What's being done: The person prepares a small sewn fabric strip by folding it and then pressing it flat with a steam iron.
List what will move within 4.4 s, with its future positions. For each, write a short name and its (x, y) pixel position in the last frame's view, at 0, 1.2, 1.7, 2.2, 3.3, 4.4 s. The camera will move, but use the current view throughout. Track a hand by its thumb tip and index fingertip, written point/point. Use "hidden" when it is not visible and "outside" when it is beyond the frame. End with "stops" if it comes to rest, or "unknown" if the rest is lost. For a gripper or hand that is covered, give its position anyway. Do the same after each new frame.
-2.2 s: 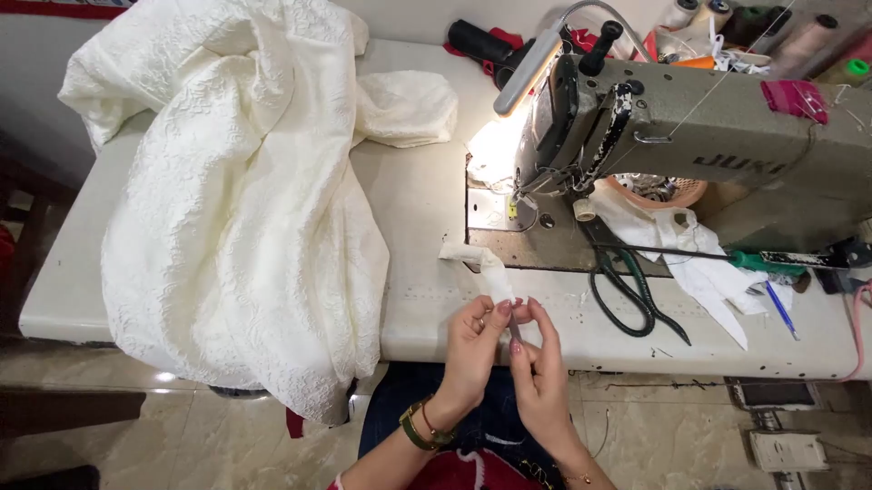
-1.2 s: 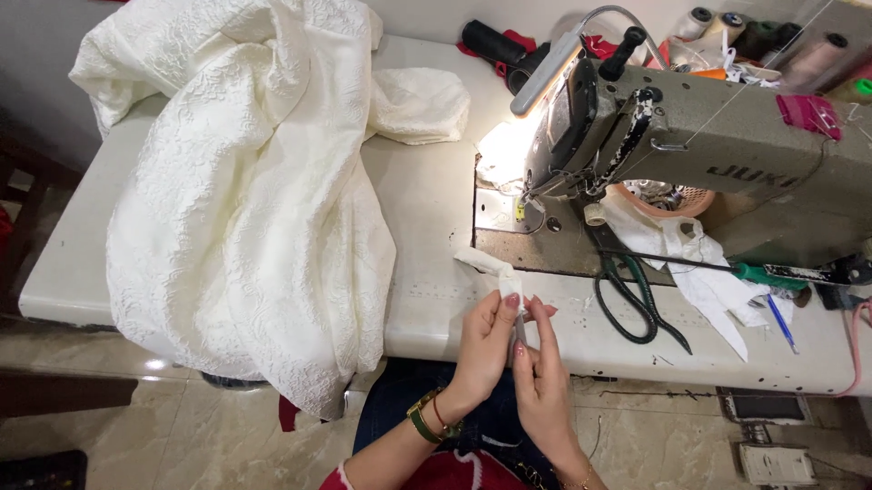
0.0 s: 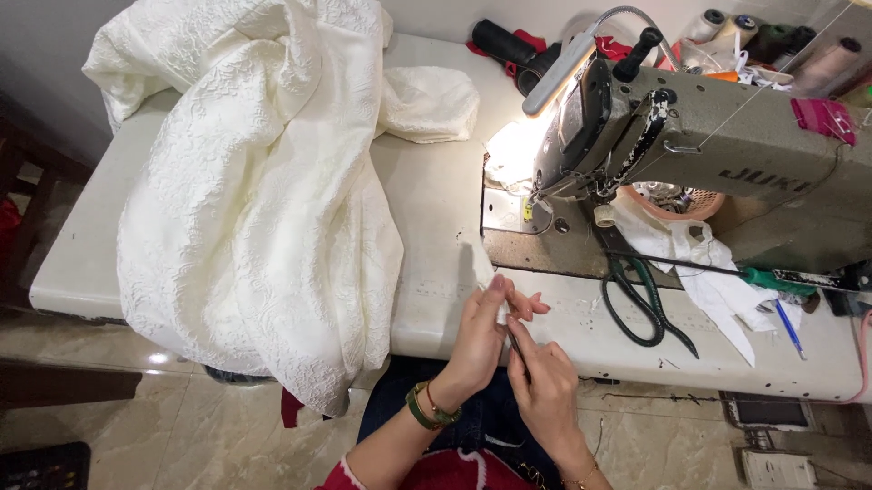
small white fabric strip: (488, 276) (516, 264) (510, 282) (514, 272) (529, 342) (519, 355)
metal tweezers: (514, 340) (527, 343) (530, 347) (536, 346) (545, 350) (556, 343)
left hand: (499, 277)/(522, 313) (507, 278)/(524, 290) (507, 294)/(524, 297) (478, 292)/(443, 268) (521, 313)/(524, 337) (536, 326)/(539, 314)
right hand: (515, 350)/(512, 322) (525, 352)/(532, 330) (530, 357)/(536, 333) (535, 355)/(543, 333) (543, 363)/(549, 333) (555, 353)/(547, 320)

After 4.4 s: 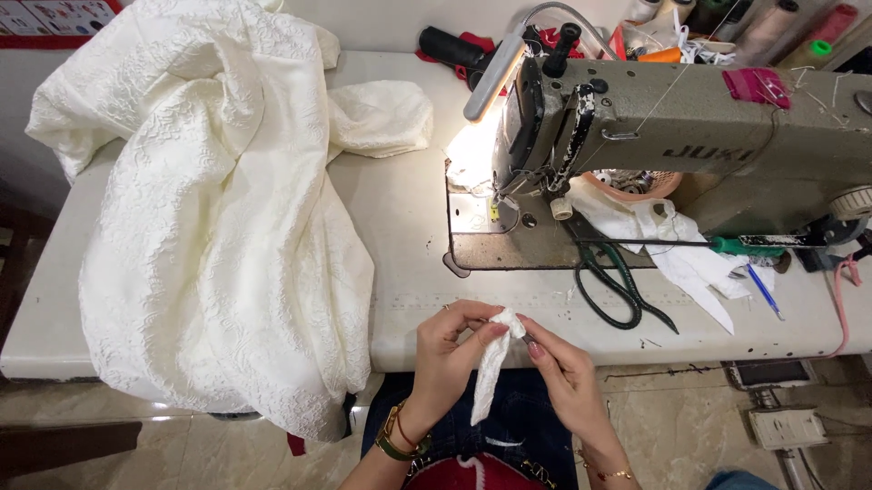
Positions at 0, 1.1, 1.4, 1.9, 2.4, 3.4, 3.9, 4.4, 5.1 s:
small white fabric strip: (493, 357) (495, 346) (488, 355) (501, 378) (473, 353) (522, 343) (483, 317) (494, 334) (533, 346)
metal tweezers: (527, 340) (528, 338) hidden hidden hidden (639, 255) stops
left hand: (504, 327)/(505, 314) (494, 320)/(503, 313) (499, 322)/(511, 324) (502, 336)/(503, 326) (469, 306)/(478, 296) (524, 302)/(530, 299) (507, 290)/(511, 291) (508, 293)/(511, 292) (479, 284)/(483, 286)
right hand: (530, 349)/(520, 317) (536, 338)/(520, 321) (536, 340)/(519, 338) (532, 346)/(515, 349) (607, 312)/(598, 290) (539, 303)/(539, 301) (544, 305)/(540, 317) (508, 292)/(518, 296) (521, 324)/(536, 326)

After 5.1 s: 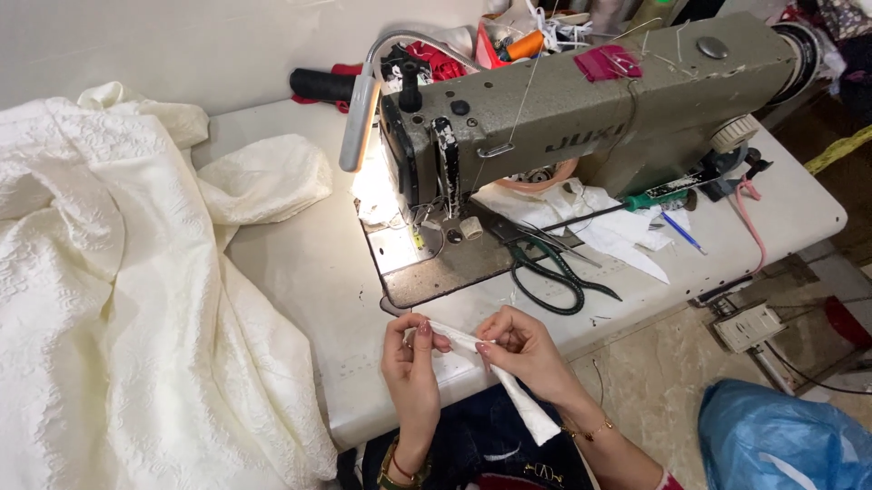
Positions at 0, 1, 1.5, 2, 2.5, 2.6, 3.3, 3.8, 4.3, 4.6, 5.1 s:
small white fabric strip: (496, 367) (458, 331) (461, 330) (460, 340) (457, 392) (460, 389) (458, 382) (453, 360) (457, 380) (458, 383) (462, 391)
hand needle with white thread: hidden hidden hidden hidden hidden hidden (713, 82) (489, 343) (489, 339) stops
left hand: (424, 324)/(429, 324) (389, 315)/(394, 315) (450, 326)/(463, 333) (442, 323)/(470, 309) (448, 343)/(479, 352) (438, 342)/(482, 347) (446, 343)/(460, 333) (463, 349)/(454, 360) (456, 340)/(449, 314) (460, 340)/(471, 332) (469, 343)/(476, 328)
right hand: (478, 347)/(493, 346) (483, 345)/(473, 340) (488, 342)/(475, 337) (482, 354)/(479, 341) (563, 280)/(553, 271) (632, 184)/(624, 174) (709, 82)/(709, 110) (504, 341)/(505, 338) stops

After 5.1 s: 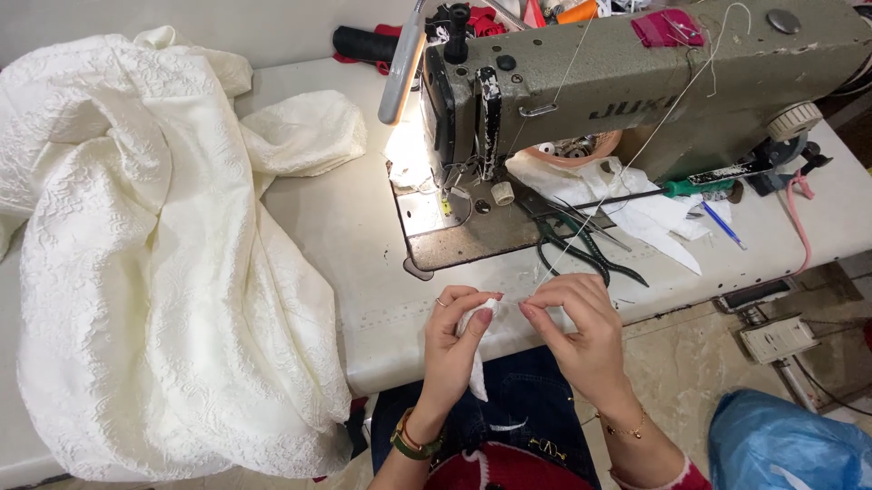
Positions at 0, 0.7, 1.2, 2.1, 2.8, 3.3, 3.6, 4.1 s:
small white fabric strip: (478, 354) (478, 360) (475, 347) (473, 336) (479, 345) stops
hand needle with white thread: (514, 302) (512, 308) (506, 311) (500, 302) (493, 300) (493, 303) stops
right hand: (524, 305)/(527, 309) (522, 312)/(528, 314) (512, 314)/(504, 311) (514, 304)/(502, 299) (506, 313)/(495, 302) (508, 314)/(499, 303) (512, 312)/(502, 305) (516, 314)/(503, 303)

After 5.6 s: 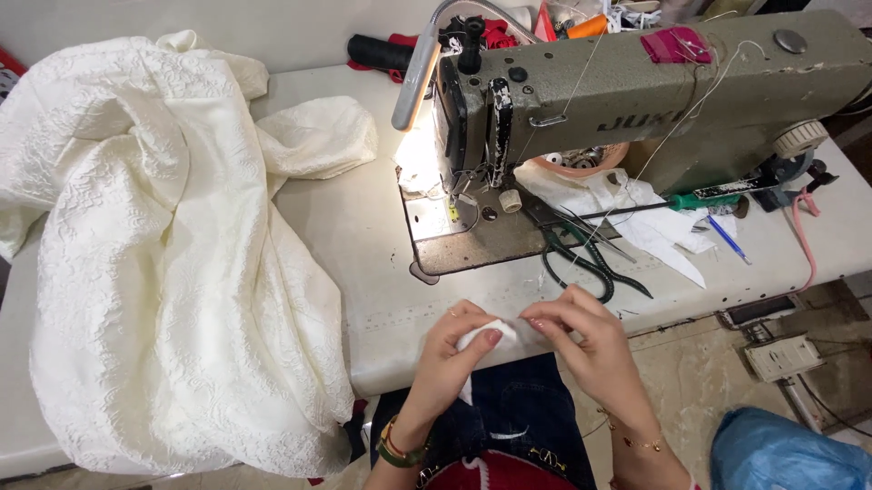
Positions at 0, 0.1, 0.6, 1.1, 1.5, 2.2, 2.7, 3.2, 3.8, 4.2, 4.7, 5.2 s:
small white fabric strip: (474, 347) (470, 347) (477, 352) (480, 354) (485, 354) (481, 357) (484, 356) (476, 356) (498, 354) (497, 351) (488, 353) (485, 356)
hand needle with white thread: (519, 318) (518, 317) (511, 318) (510, 318) (508, 320) (506, 319) (510, 324) (511, 313) (499, 320) (503, 318) stops
left hand: (496, 330)/(509, 321) (492, 325)/(507, 313) (490, 321)/(505, 308) (494, 323)/(508, 307) (489, 320)/(507, 307) (492, 319)/(500, 320) (498, 322)/(498, 336) (492, 316)/(495, 308) (477, 312)/(495, 319) (489, 319)/(494, 307) (489, 319)/(482, 300) (489, 318)/(476, 310)
right hand: (539, 321)/(524, 314) (538, 321)/(521, 313) (526, 325)/(514, 314) (524, 325)/(512, 316) (515, 322)/(509, 325) (516, 323)/(506, 321) (516, 330)/(516, 336) (524, 316)/(516, 311) (518, 324)/(508, 319) stops

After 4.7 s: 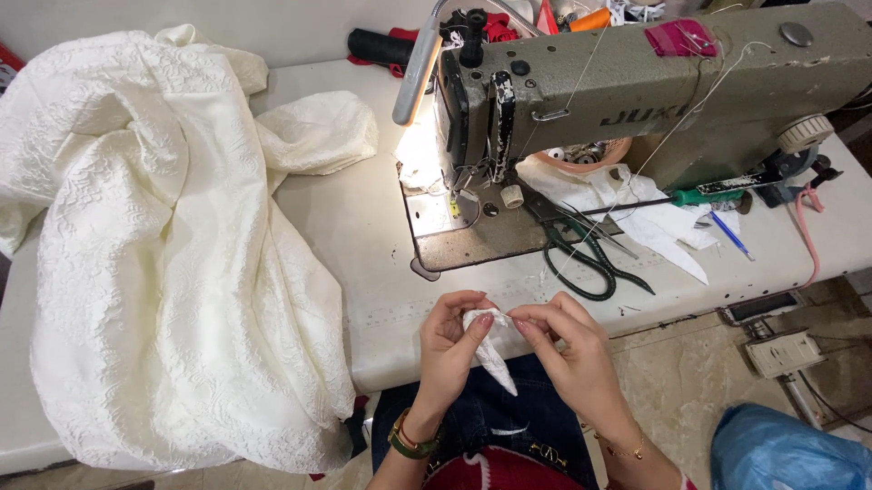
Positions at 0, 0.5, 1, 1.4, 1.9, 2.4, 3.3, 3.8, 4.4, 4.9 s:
small white fabric strip: (488, 351) (485, 354) (485, 354) (485, 356) (484, 355) (493, 338) (480, 357) (480, 359) (494, 327) (509, 294)
hand needle with white thread: (507, 314) (509, 315) (508, 314) (506, 315) (510, 318) (523, 298) (706, 61) (667, 47) (683, 45) (683, 45)
left hand: (489, 317)/(482, 298) (489, 315)/(476, 307) (490, 316)/(479, 311) (493, 317)/(479, 315) (500, 319)/(480, 324) (501, 313)/(514, 315) (489, 311)/(497, 308) (488, 313)/(477, 287) (510, 323)/(508, 308) (485, 319)/(487, 308)
right hand: (523, 324)/(510, 314) (525, 324)/(513, 313) (526, 324)/(513, 314) (520, 320)/(509, 316) (519, 321)/(516, 331) (533, 296)/(524, 290) (723, 66)/(721, 68) (677, 64)/(689, 41) (511, 292)/(507, 296) (551, 272)/(550, 245)

